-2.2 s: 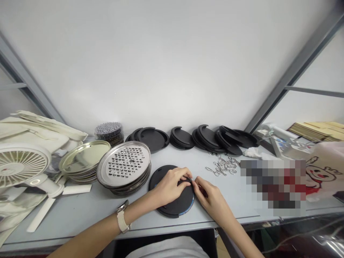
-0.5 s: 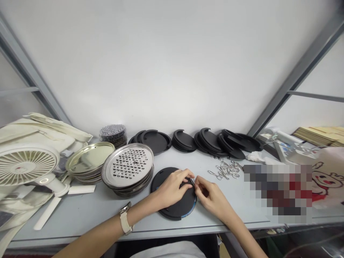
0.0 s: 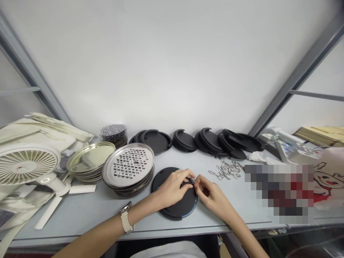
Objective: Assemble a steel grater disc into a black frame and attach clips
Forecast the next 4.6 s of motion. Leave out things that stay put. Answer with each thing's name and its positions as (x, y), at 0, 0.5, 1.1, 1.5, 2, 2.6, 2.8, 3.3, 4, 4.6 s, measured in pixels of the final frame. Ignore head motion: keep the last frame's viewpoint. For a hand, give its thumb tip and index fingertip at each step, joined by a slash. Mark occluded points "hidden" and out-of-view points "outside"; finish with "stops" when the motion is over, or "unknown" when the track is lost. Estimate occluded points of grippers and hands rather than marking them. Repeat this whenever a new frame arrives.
right hand: (195, 186)/(199, 191) (197, 183)/(200, 189) (197, 180)/(195, 184) (196, 182)/(193, 180) (196, 182)/(194, 181) (195, 182)/(197, 179) (195, 183)/(196, 178) (195, 183)/(193, 178) (198, 181)/(197, 184) (194, 181)/(189, 177)

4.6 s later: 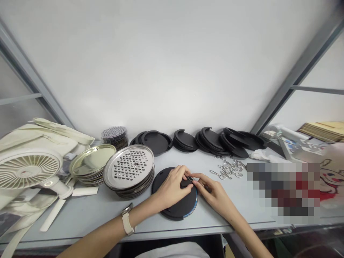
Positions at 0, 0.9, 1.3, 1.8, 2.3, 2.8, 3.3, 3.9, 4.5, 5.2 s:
right hand: (195, 181)/(189, 177) (194, 183)/(191, 179) (195, 184)/(191, 180) (197, 183)/(195, 180) (198, 180)/(197, 183) (196, 181)/(191, 178) (195, 181)/(194, 183) (195, 181)/(198, 188) (195, 182)/(201, 194) (195, 183)/(200, 193)

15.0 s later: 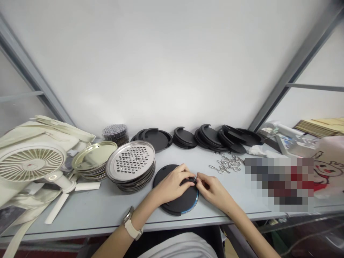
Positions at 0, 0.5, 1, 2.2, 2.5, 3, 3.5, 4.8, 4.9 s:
right hand: (196, 180)/(203, 188) (196, 178)/(193, 185) (195, 180)/(201, 189) (194, 179)/(200, 189) (195, 179)/(200, 189) (195, 180)/(202, 190) (196, 180)/(204, 189) (195, 180)/(200, 191) (195, 180)/(201, 190)

